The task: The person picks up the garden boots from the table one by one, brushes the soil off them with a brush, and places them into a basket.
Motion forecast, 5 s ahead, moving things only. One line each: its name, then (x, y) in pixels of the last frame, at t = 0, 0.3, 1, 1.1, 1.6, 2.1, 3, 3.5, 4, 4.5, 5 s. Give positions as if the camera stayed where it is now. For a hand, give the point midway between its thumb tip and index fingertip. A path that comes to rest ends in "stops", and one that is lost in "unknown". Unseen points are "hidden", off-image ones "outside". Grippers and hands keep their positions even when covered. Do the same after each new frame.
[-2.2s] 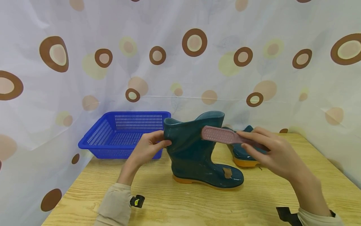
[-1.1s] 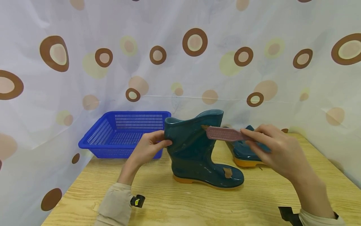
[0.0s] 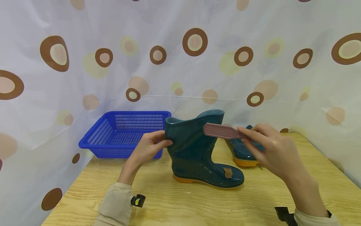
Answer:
pink scrub brush: (234, 133) (239, 131) (230, 143) (229, 146) (226, 158) (230, 156) (239, 155) (239, 159) (242, 166) (247, 170) (252, 170)
right hand: (242, 136) (247, 134) (237, 145) (237, 147) (234, 156) (238, 155) (246, 155) (245, 159) (248, 166) (254, 170) (258, 170)

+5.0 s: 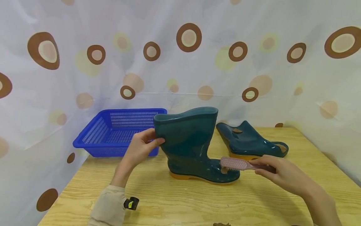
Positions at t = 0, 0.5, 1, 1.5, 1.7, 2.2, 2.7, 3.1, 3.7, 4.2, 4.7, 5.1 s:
pink scrub brush: (246, 165) (246, 161) (237, 164) (241, 164) (243, 165) (246, 160) (241, 164) (245, 166) (251, 164) (242, 165) (248, 168) (253, 167)
right hand: (253, 165) (252, 163) (242, 165) (246, 166) (248, 166) (252, 163) (246, 166) (249, 167) (256, 165) (249, 167) (254, 168) (258, 167)

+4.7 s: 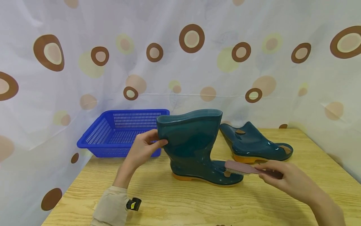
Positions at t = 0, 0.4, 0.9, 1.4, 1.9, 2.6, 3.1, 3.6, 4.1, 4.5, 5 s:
pink scrub brush: (252, 169) (256, 169) (249, 166) (255, 169) (259, 165) (255, 168) (260, 165) (253, 167) (268, 166) (263, 164) (244, 153)
right hand: (258, 170) (262, 169) (256, 168) (261, 169) (265, 167) (260, 170) (266, 168) (260, 169) (274, 169) (270, 166) (251, 155)

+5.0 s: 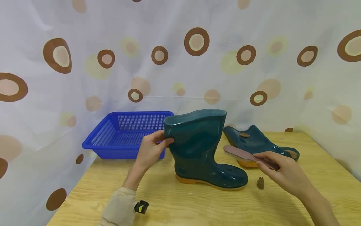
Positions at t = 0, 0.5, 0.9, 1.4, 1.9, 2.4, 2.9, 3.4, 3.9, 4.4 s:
teal rubber garden boot: (198, 154) (199, 154) (199, 155) (199, 155) (199, 156) (199, 156) (210, 161) (205, 166) (188, 166) (174, 162)
pink scrub brush: (249, 157) (241, 144) (240, 145) (241, 147) (241, 147) (240, 147) (244, 149) (242, 149) (238, 149) (237, 150)
left hand: (178, 136) (178, 133) (173, 125) (201, 121) (224, 117) (224, 116) (233, 121) (218, 128) (186, 125) (162, 121)
right hand: (257, 159) (246, 147) (245, 147) (244, 148) (245, 148) (244, 149) (246, 149) (245, 150) stops

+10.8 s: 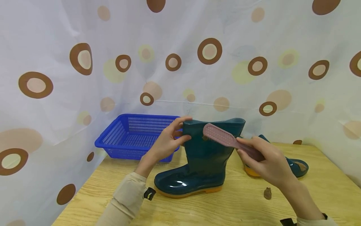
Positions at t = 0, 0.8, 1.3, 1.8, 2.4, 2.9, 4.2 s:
pink scrub brush: (234, 141) (231, 147) (233, 151) (232, 142) (230, 149) (233, 152) (230, 155)
right hand: (241, 147) (237, 151) (240, 155) (239, 148) (237, 153) (240, 154) (237, 159)

